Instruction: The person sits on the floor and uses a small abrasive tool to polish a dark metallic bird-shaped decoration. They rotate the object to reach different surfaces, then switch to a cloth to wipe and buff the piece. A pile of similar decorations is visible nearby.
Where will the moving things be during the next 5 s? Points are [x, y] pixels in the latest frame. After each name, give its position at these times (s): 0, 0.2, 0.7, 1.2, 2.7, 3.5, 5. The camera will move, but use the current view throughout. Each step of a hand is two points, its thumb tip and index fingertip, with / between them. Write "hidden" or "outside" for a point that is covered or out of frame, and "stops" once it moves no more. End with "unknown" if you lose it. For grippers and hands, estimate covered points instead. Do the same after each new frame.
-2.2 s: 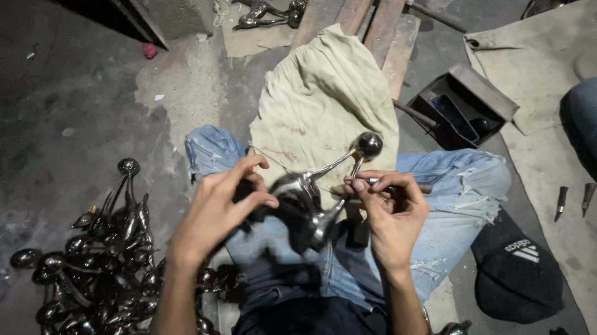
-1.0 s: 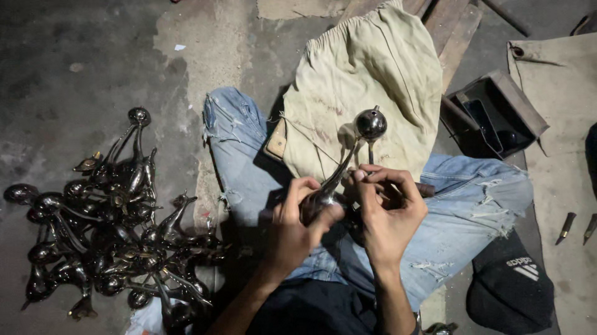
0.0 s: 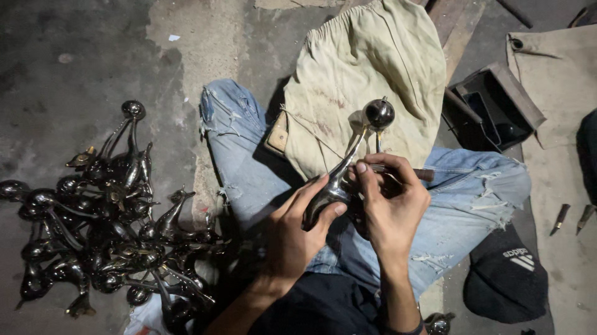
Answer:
dark metallic long-legged figurine with ball base: [348, 184] [343, 186] [335, 187] [341, 185] [345, 187] [348, 187] [362, 185]
small polishing tool with brown handle: [396, 171] [391, 177] [378, 189] [385, 189] [387, 178] [397, 184] [398, 187]
left hand: [342, 206]/[325, 177] [339, 206]/[322, 178] [330, 204]/[317, 177] [338, 205]/[321, 174] [339, 202]/[322, 173] [340, 198]/[325, 173] [353, 189]/[344, 164]
right hand: [362, 163]/[368, 158] [362, 170]/[364, 164] [350, 181]/[352, 176] [356, 181]/[357, 172] [359, 181]/[360, 173] [372, 191]/[372, 185] [377, 214]/[375, 202]

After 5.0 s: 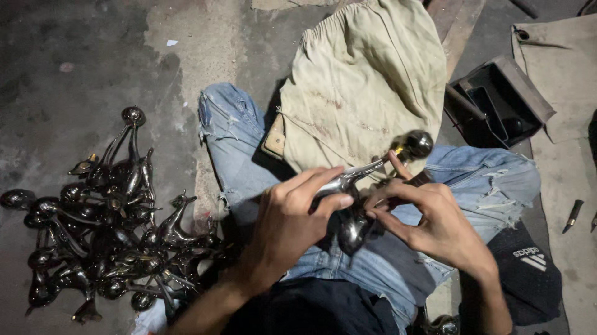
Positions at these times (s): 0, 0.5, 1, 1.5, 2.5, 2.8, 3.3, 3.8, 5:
dark metallic long-legged figurine with ball base: [356, 191] [374, 162] [377, 162] [371, 164] [375, 163] [374, 163] [379, 160] [380, 162] [398, 170]
small polishing tool with brown handle: [396, 191] [417, 184] [419, 178] [415, 176] [423, 182] [428, 189] [433, 184] [441, 180] [504, 165]
left hand: [348, 195]/[338, 169] [392, 130]/[375, 129] [393, 113]/[377, 122] [389, 111]/[375, 120] [387, 107]/[372, 121] [386, 106]/[371, 119] [396, 107]/[381, 115] [396, 108]/[384, 113] [410, 144]/[401, 117]
right hand: [375, 219]/[372, 206] [386, 186]/[396, 177] [386, 179]/[396, 175] [387, 181]/[388, 179] [398, 193]/[398, 195] [401, 198]/[404, 199] [411, 201]/[413, 198] [431, 204]/[423, 191] [456, 162]/[465, 159]

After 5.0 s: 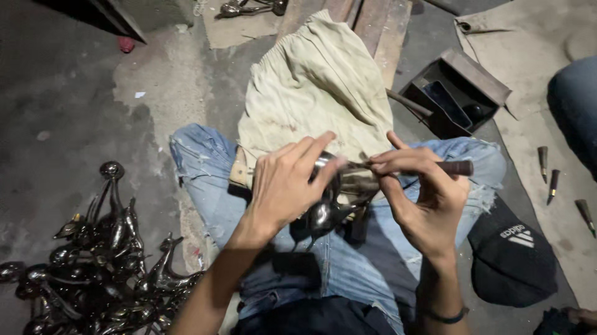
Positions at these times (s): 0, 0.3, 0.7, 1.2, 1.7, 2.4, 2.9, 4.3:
dark metallic long-legged figurine with ball base: [336, 186] [328, 197] [331, 194] [309, 202] [312, 210] [310, 214] [316, 213] [327, 211]
small polishing tool with brown handle: [418, 167] [433, 200] [418, 196] [403, 204] [385, 223] [382, 225] [386, 223] [365, 246]
left hand: [340, 161]/[330, 137] [339, 177]/[331, 163] [334, 176]/[324, 161] [286, 200]/[295, 183] [305, 247]/[301, 202] [303, 240]/[296, 202] [303, 239]/[305, 220] [306, 229]/[314, 196]
right hand: [380, 171]/[383, 168] [402, 186]/[417, 183] [389, 192]/[413, 180] [374, 199]/[387, 191] [357, 216]/[368, 209] [352, 215]/[356, 213] [356, 223]/[359, 214] [344, 265]/[348, 264]

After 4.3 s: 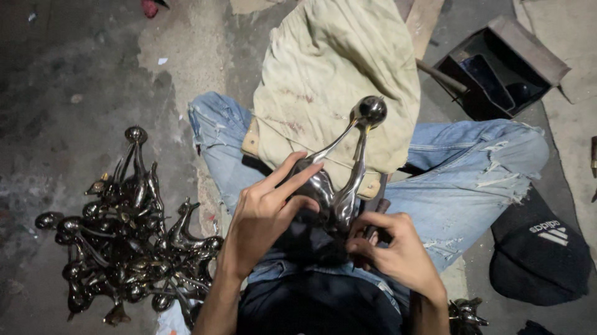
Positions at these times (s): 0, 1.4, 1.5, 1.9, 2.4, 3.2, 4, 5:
dark metallic long-legged figurine with ball base: [332, 186] [320, 179] [326, 177] [337, 173] [342, 166] [344, 150] [344, 119] [339, 112]
small polishing tool with brown handle: [371, 226] [394, 180] [398, 172] [406, 168] [413, 161] [415, 139] [418, 102] [419, 98]
left hand: [309, 203]/[319, 169] [298, 190]/[319, 166] [307, 188]/[322, 162] [303, 173]/[329, 150] [307, 170]/[334, 143] [309, 150]/[328, 125] [330, 126]/[321, 87] [331, 111]/[320, 74]
right hand: [347, 243]/[351, 242] [360, 181]/[377, 165] [365, 174]/[391, 158] [375, 170]/[388, 168] [378, 163]/[388, 161] [377, 143]/[386, 141] [379, 110]/[389, 105] [384, 115]/[385, 107]

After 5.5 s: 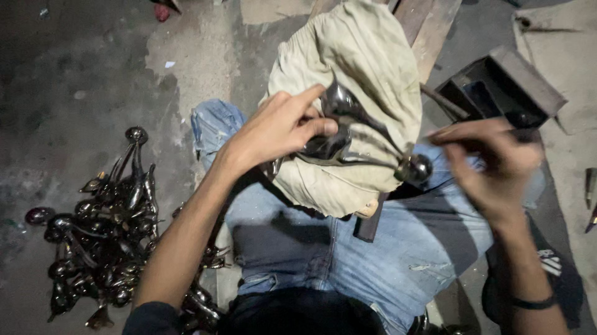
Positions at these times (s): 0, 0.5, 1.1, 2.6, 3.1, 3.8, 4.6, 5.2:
dark metallic long-legged figurine with ball base: [345, 128] [338, 130] [331, 184] [314, 188] [311, 186] [314, 186] stops
small polishing tool with brown handle: [480, 137] [482, 148] [398, 166] [355, 185] [353, 186] [354, 186] [352, 190] [351, 191]
left hand: [325, 128]/[324, 102] [305, 170]/[294, 103] [323, 248]/[328, 222] [319, 250]/[313, 242] [318, 249]/[314, 238] [316, 248]/[314, 237] [313, 246]/[312, 231] [314, 247]/[314, 231]
right hand: [440, 139]/[439, 132] [438, 151]/[443, 140] [366, 166]/[372, 155] [326, 172]/[333, 171] [324, 174]/[330, 172] [323, 177]/[328, 175] [329, 181]/[330, 172] [325, 180]/[338, 164]

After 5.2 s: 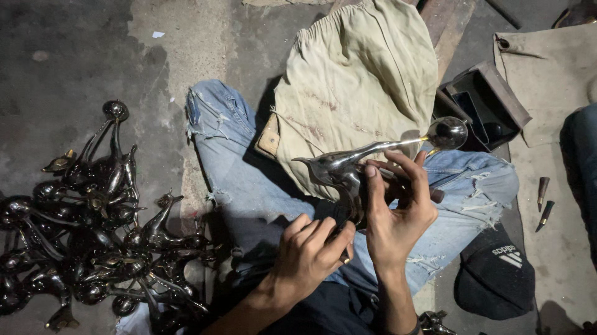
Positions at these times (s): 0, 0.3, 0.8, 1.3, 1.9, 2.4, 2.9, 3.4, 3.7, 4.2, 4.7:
dark metallic long-legged figurine with ball base: [351, 175] [348, 175] [350, 177] [355, 183] [362, 185] [367, 186] [371, 186] [385, 184] [377, 182] [390, 180] [394, 181]
small polishing tool with brown handle: [402, 184] [398, 186] [402, 181] [411, 157] [422, 161] [430, 175] [436, 180] [437, 172] [435, 170] [444, 171] [435, 170]
left hand: [347, 239]/[348, 224] [348, 243]/[349, 224] [350, 241]/[350, 225] [350, 258]/[351, 227] [356, 257]/[357, 231] [353, 241]/[357, 230] [355, 233]/[351, 225] [361, 225]/[359, 208] [349, 221]/[346, 202] [358, 216]/[360, 198] [360, 212]/[358, 199]
right hand: [374, 173]/[390, 157] [374, 173]/[375, 166] [373, 176]/[373, 168] [379, 170]/[372, 163] [399, 178]/[389, 174] [408, 186]/[402, 185] [413, 195]/[406, 192] [416, 201]/[408, 198] [421, 203]/[409, 195] [422, 205]/[413, 197] [427, 208]/[414, 204]

